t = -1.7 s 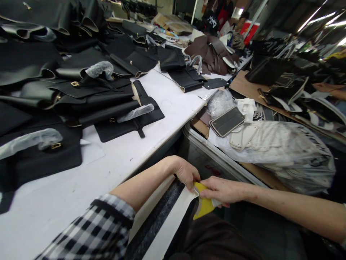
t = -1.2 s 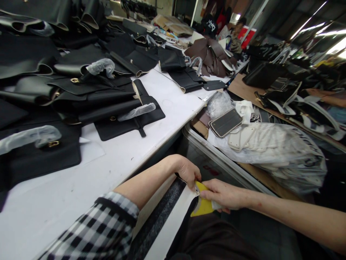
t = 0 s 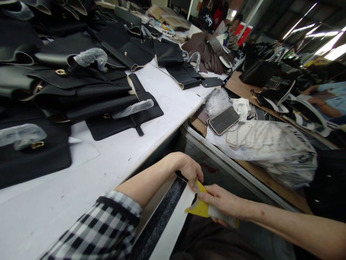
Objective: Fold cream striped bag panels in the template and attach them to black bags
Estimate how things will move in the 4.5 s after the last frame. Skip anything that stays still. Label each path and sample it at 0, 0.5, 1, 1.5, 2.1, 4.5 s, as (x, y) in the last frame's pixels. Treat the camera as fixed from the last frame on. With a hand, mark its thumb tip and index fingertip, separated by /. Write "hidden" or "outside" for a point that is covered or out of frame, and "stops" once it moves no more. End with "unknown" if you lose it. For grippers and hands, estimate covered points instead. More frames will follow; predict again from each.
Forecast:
yellow forked tool with taped handle: (208, 209) (203, 212) (196, 223) (216, 255) (205, 189) (189, 162)
black bag with cream striped base: (163, 219) (164, 218) (163, 239) (170, 237) (157, 233) (157, 235)
left hand: (194, 193)/(204, 189) (191, 192)/(199, 187) (199, 198)/(195, 188) (200, 200)/(197, 189) (179, 169)/(179, 162) (174, 176)/(167, 162)
right hand: (198, 195)/(199, 203) (194, 193)/(196, 214) (190, 196)/(191, 231) (210, 256)/outside (200, 187)/(191, 180) (184, 160)/(189, 174)

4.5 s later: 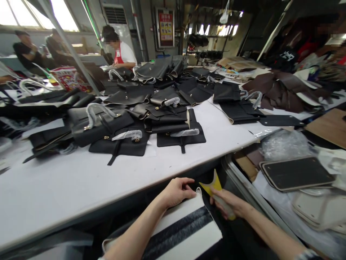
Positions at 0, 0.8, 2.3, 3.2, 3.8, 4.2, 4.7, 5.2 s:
yellow forked tool with taped handle: (217, 195) (208, 184) (209, 197) (212, 198) (209, 193) (204, 188) (194, 188) (136, 218)
black bag with cream striped base: (170, 235) (173, 231) (171, 238) (170, 236) (171, 234) (171, 236) (159, 245) (157, 243)
left hand: (197, 195)/(196, 182) (198, 193)/(196, 185) (196, 191)/(192, 198) (193, 193)/(195, 189) (194, 193)/(197, 190) (194, 194)/(198, 193) (134, 194)/(139, 192) (126, 221)/(132, 225)
right hand: (212, 189)/(215, 208) (192, 178)/(202, 181) (194, 181)/(203, 189) (208, 186)/(209, 206) (198, 188)/(194, 185) (194, 188)/(192, 187) (184, 186)/(190, 188) (114, 214)/(136, 211)

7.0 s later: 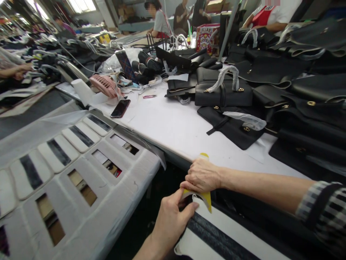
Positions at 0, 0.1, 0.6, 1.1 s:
yellow forked tool with taped handle: (202, 190) (203, 191) (206, 196) (210, 208)
black bag with cream striped base: (227, 242) (228, 243) (232, 249) outside
left hand: (197, 204)/(196, 198) (196, 202)/(196, 199) (195, 201)/(193, 208) (187, 189)/(201, 197)
right hand: (182, 185)/(196, 184) (182, 185)/(196, 184) (185, 188)/(199, 188) (193, 191)/(206, 198)

